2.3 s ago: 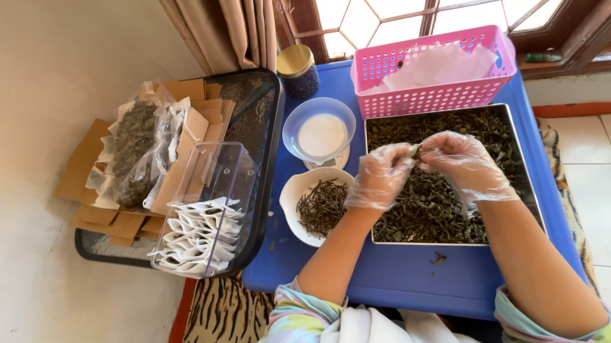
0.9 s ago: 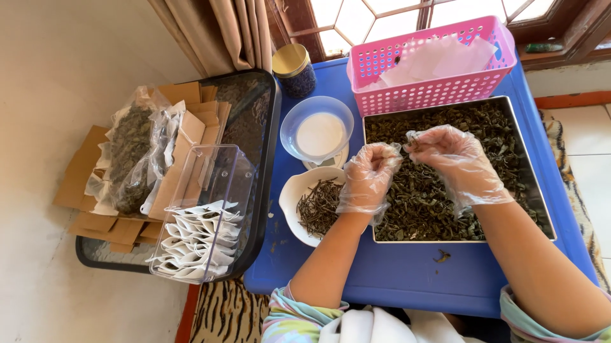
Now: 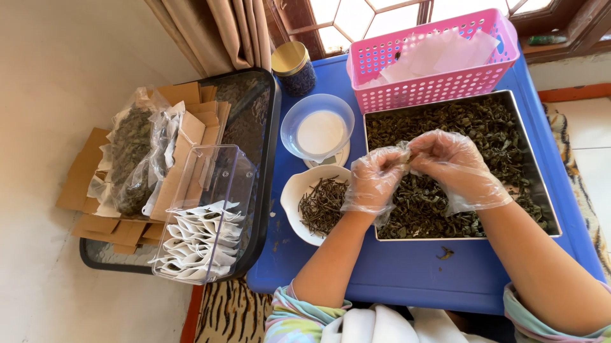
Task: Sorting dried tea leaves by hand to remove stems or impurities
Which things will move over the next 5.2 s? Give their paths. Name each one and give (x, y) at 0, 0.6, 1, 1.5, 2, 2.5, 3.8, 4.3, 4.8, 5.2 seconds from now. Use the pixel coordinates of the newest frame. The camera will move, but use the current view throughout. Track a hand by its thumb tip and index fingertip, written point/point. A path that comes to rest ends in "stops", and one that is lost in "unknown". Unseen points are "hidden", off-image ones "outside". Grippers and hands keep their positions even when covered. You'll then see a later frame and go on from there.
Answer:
handful of dried tea leaves: hidden hidden hidden hidden hidden (470, 134) (438, 154) (472, 118) hidden hidden
left hand: (406, 162)/(404, 152) (333, 201)/(335, 190) (363, 189)/(371, 187) (423, 220)/(427, 200) (419, 218)/(432, 196) (417, 216)/(425, 203) (407, 212)/(410, 212) (405, 222)/(408, 215) (409, 207)/(420, 194) (408, 218)/(413, 207)
right hand: (406, 164)/(407, 148) (434, 129)/(441, 128) (477, 118)/(486, 104) (482, 124)/(474, 120) (442, 199)/(450, 151) (457, 141)/(455, 133) (438, 165)/(432, 143) (469, 126)/(474, 109) (485, 108)/(482, 100) (462, 120)/(462, 115)

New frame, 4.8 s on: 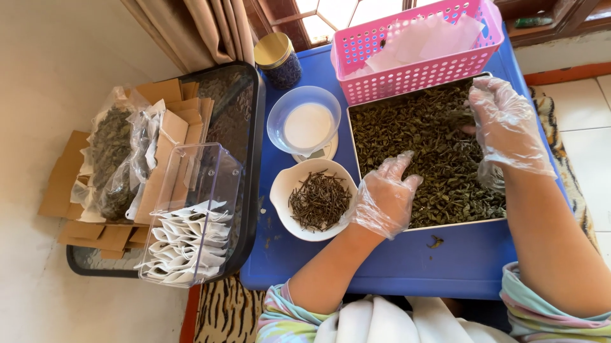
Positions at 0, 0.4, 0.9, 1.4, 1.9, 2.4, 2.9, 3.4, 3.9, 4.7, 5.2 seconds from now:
dried tea sprig: hidden hidden hidden hidden hidden hidden hidden hidden (413, 179) (391, 158) (393, 159)
left hand: (402, 197)/(412, 183) (401, 208)/(406, 197) (397, 212)/(401, 207) (401, 196)/(403, 199) (395, 181)/(404, 162) (379, 177)/(386, 150) (394, 174)/(403, 162) (409, 181)/(402, 182) (411, 181)/(405, 177) (391, 164)/(382, 157) (393, 162)/(388, 158)
right hand: (475, 93)/(472, 84) (452, 106)/(453, 101) (429, 141)/(436, 140) (410, 189)/(407, 152) (427, 156)/(418, 142) (434, 129)/(421, 125) (441, 127)/(441, 109) (436, 126)/(434, 122) (424, 142)/(419, 140) (427, 152)/(416, 147) (422, 150)/(417, 146)

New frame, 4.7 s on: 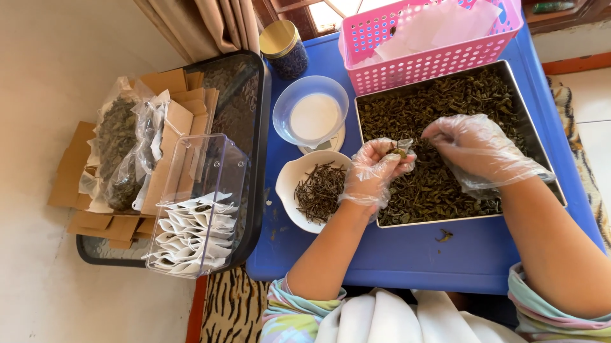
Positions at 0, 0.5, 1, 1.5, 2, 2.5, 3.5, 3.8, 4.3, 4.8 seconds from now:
left hand: (399, 156)/(390, 150) (401, 155)/(396, 151) (404, 158)/(398, 143) (406, 155)/(414, 148) (402, 154)/(405, 146) (398, 155)/(407, 148) (344, 149)/(339, 154) (385, 159)/(384, 147) (398, 163)/(395, 157) (392, 159)/(388, 154)
right hand: (437, 144)/(425, 139) (432, 142)/(427, 138) (430, 146)/(428, 144) (422, 144)/(416, 144) (417, 159)/(411, 150) (421, 159)/(410, 136) (418, 172)/(408, 167) (415, 159)/(406, 154) (415, 161)/(408, 149) (413, 157)/(411, 145)

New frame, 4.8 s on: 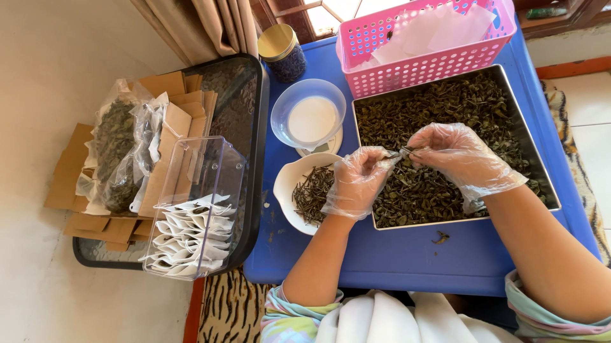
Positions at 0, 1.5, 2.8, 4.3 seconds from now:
left hand: (389, 160)/(384, 156) (334, 178)/(329, 176) (414, 181)/(402, 154) (391, 168)/(383, 162)
right hand: (409, 158)/(407, 147) (409, 175)/(395, 177) (406, 162)/(400, 159) (407, 157)/(400, 152)

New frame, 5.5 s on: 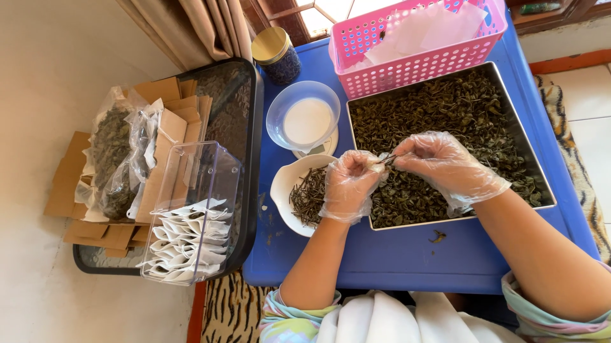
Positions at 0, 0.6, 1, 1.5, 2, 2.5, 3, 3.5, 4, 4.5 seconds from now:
dried tea sprig: (388, 159) (376, 158) (350, 164) hidden hidden hidden hidden hidden hidden hidden
dried tea sprig: hidden hidden hidden hidden hidden (404, 153) (395, 160) (392, 170) hidden hidden
left hand: (383, 166)/(372, 160) (371, 164)/(360, 161) (347, 167)/(345, 165) (321, 194)/(317, 189) (374, 209)/(379, 192) (370, 199)/(372, 198) (388, 171)/(390, 157) (390, 171)/(390, 155) (327, 163)/(327, 168) (333, 159)/(336, 166)
right hand: (397, 161)/(394, 158) (396, 167)/(389, 161) (392, 170)/(386, 165) (405, 158)/(395, 151) (395, 174)/(389, 170) (412, 155)/(401, 140) (406, 158)/(398, 147) (400, 173)/(391, 162) (393, 183)/(386, 171) (413, 161)/(405, 159)

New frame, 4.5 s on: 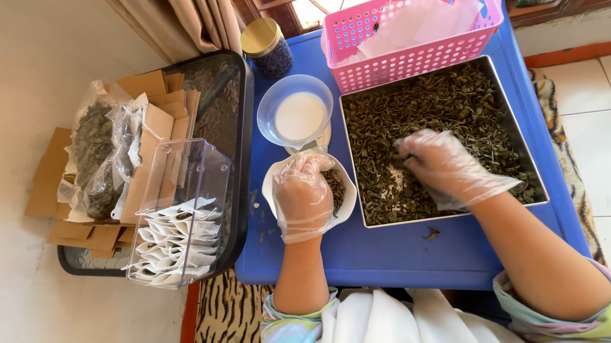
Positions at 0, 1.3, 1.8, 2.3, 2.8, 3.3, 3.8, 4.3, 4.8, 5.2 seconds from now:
dried tea sprig: hidden hidden hidden hidden hidden (400, 152) (393, 163) (394, 162) (389, 163) (382, 161)
left hand: (326, 158)/(330, 165) (370, 184)/(381, 175) (377, 178)/(380, 172) (377, 179)/(380, 173) (376, 179)/(384, 172) (391, 174)/(389, 153) (379, 171)/(382, 158) (381, 173)/(384, 160) (381, 173)/(383, 160) (374, 171)/(374, 153)
right hand: (408, 159)/(400, 156) (421, 142)/(415, 137) (416, 147)/(422, 151) (410, 159)/(405, 131) (412, 157)/(412, 150) (404, 157)/(398, 149) (403, 152)/(400, 154) (402, 153)/(395, 154) (400, 154)/(397, 155) (402, 152)/(401, 153)

